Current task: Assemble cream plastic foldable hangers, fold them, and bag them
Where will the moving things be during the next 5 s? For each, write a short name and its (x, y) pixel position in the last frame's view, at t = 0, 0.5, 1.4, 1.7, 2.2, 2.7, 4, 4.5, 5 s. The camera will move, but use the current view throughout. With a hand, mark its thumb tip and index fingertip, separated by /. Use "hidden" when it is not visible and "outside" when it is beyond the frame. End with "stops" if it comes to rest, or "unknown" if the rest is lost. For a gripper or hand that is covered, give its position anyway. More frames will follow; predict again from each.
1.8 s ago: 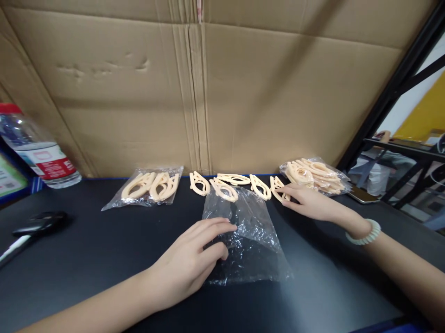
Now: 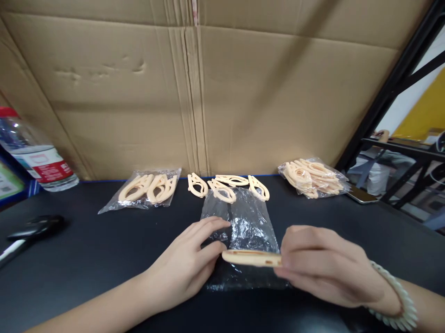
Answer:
cream foldable hanger: (253, 258) (253, 270) (254, 220) stops
cream foldable hanger: (259, 188) (259, 188) (259, 188) (259, 188) (266, 192) (273, 201) (282, 204) stops
right hand: (287, 264)/(279, 265) (261, 312)/(260, 314) (271, 223)/(267, 228) (276, 194)/(264, 184) (270, 210)/(258, 203) (289, 207)/(261, 194) (290, 200)/(279, 198) (297, 213)/(283, 201) (294, 205)/(284, 204)

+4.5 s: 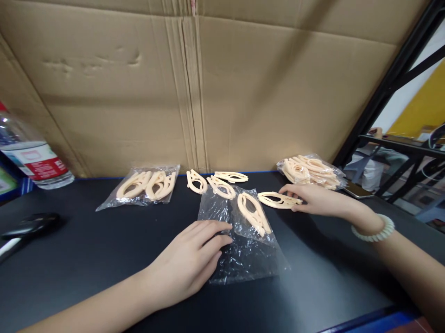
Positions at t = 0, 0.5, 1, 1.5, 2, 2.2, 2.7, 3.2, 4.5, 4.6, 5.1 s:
clear plastic bag: (242, 238) (242, 238) (242, 238) (242, 237) (242, 237) (242, 238) (242, 238) (241, 234) (235, 237) (235, 237) (239, 258)
cream foldable hanger: (279, 200) (279, 198) (275, 193) (274, 192) (275, 181) (273, 182) (257, 235) (230, 235) (223, 224) (222, 223) (224, 243)
left hand: (218, 250)/(234, 245) (217, 251)/(233, 244) (217, 251)/(233, 245) (218, 250)/(234, 243) (218, 251)/(234, 243) (217, 251)/(233, 243) (216, 247)/(235, 226) (217, 248)/(237, 227) (210, 223)/(213, 204) (209, 225)/(213, 206) (217, 247)/(229, 223)
right hand: (295, 208)/(281, 197) (292, 200)/(282, 199) (290, 192)/(280, 193) (291, 198)/(280, 195) (291, 177)/(283, 176) (292, 175)/(288, 170) (288, 256)/(262, 252) (257, 271)/(234, 260) (230, 296)/(217, 241) (224, 293)/(212, 240) outside/(212, 272)

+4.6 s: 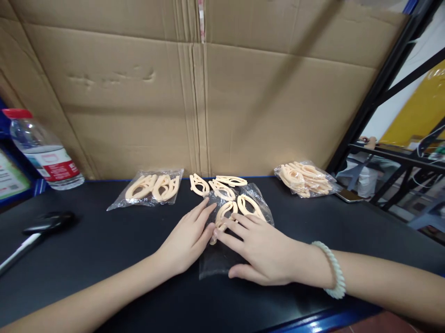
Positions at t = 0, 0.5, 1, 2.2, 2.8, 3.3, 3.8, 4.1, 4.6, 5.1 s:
clear plastic bag: (236, 233) (240, 249) (236, 235) (238, 243) (239, 235) (239, 236) (239, 235) (239, 235) (235, 233) (238, 244)
cream foldable hanger: (225, 220) (227, 236) (218, 224) (214, 215) (213, 214) (213, 214) (213, 214) (213, 214) (213, 214) hidden
cream foldable hanger: (232, 180) (232, 180) (232, 180) (232, 180) (229, 181) (249, 187) (265, 195) (276, 189) (237, 242) (217, 211)
left hand: (213, 222)/(216, 206) (221, 241)/(231, 221) (213, 227)/(222, 214) (213, 234)/(224, 216) (214, 244)/(223, 216) (214, 242)/(223, 215) (207, 239)/(221, 219) (207, 232)/(216, 224) (209, 227)/(211, 230) (207, 234)/(214, 236)
right hand: (227, 279)/(216, 235) outside/(217, 261) (226, 265)/(218, 250) (233, 220)/(235, 226) (235, 185)/(231, 184) (256, 182)/(240, 178) (278, 195)/(274, 199) (291, 183)/(287, 184) (265, 259)/(256, 270) (235, 213)/(227, 220)

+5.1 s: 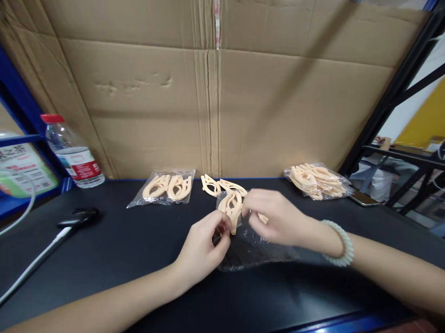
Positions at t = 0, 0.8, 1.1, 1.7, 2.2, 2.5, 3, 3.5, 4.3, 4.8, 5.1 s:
clear plastic bag: (254, 241) (254, 234) (255, 231) (256, 233) (253, 231) (253, 234) (252, 233) (256, 232) (254, 231) (255, 232) (252, 227)
cream foldable hanger: (233, 187) (247, 187) (262, 187) (288, 187) (267, 248) (263, 210) (259, 204) (264, 207) stops
cream foldable hanger: (211, 185) (211, 185) (211, 185) (211, 185) (211, 185) (211, 185) (211, 185) (211, 185) (217, 178) (267, 199) (255, 230)
left hand: (224, 231)/(232, 233) (230, 242)/(242, 239) (231, 239)/(243, 235) (231, 233)/(247, 238) (231, 230)/(247, 231) (231, 231)/(247, 230) (235, 240)/(251, 236) (236, 243)/(250, 241) (234, 241)/(249, 240) (228, 230)/(243, 229) (226, 224)/(239, 220)
right hand: (252, 211)/(244, 218) (252, 185)/(240, 182) (273, 189)/(267, 189) (306, 186)/(297, 179) (302, 255)/(283, 254) (282, 234)/(268, 234) (263, 221)/(270, 232) (239, 176)/(231, 177) (229, 176)/(227, 177) (286, 196)/(284, 193) (266, 249)/(271, 259)

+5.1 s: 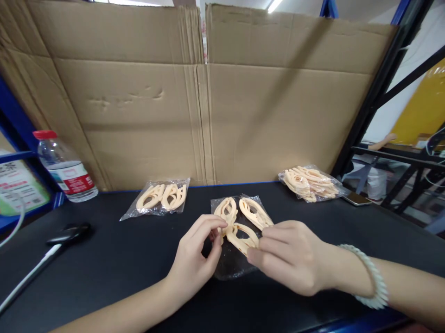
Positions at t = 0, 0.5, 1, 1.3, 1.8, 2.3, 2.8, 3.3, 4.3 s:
clear plastic bag: (243, 236) (247, 240) (250, 238) (246, 233) (245, 219) (243, 217) (243, 216) (241, 216) (245, 223)
cream foldable hanger: (256, 213) (256, 213) (260, 213) (258, 213) (258, 210) (256, 209) (255, 208) (254, 207) (235, 207)
cream foldable hanger: (243, 240) (225, 213) (228, 216) (228, 215) (229, 215) (228, 215) (228, 213) (227, 214) (247, 229)
left hand: (218, 234)/(230, 229) (225, 242)/(237, 235) (205, 259)/(223, 245) (215, 256)/(222, 242) (222, 233)/(221, 237) (219, 229)/(220, 235) (223, 225)/(225, 228) (217, 227)/(212, 231) (242, 270)/(259, 243)
right hand: (255, 258)/(261, 268) (267, 224)/(249, 225) (288, 254)/(272, 224) (276, 242)/(275, 233) (270, 220)/(277, 223) (270, 216)/(275, 212) (267, 217)/(266, 220) (266, 217)/(269, 215) (242, 202)/(242, 201)

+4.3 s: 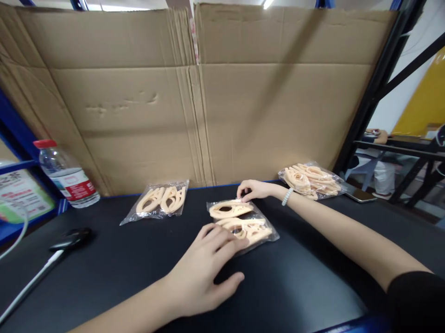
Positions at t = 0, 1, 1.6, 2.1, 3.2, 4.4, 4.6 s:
clear plastic bag: (242, 225) (214, 249) (213, 249) (212, 248) (213, 245) (202, 229) (190, 219)
cream foldable hanger: (231, 209) (198, 247) (196, 249) (197, 247) (196, 245) (187, 233) (174, 222)
cream foldable hanger: (245, 230) (232, 243) (232, 244) (230, 244) (229, 244) (218, 224) (206, 213)
left hand: (238, 273)/(255, 246) (198, 220)/(195, 218) (197, 218)/(196, 210) (201, 218)/(196, 210) (198, 213)/(199, 216) (190, 209)/(187, 210) (179, 199)/(177, 201)
right hand: (241, 203)/(240, 202) (202, 217)/(204, 206) (237, 220)/(242, 219) (238, 228)/(240, 220) (239, 224)/(241, 215) (217, 206)/(223, 196) (207, 197)/(213, 189)

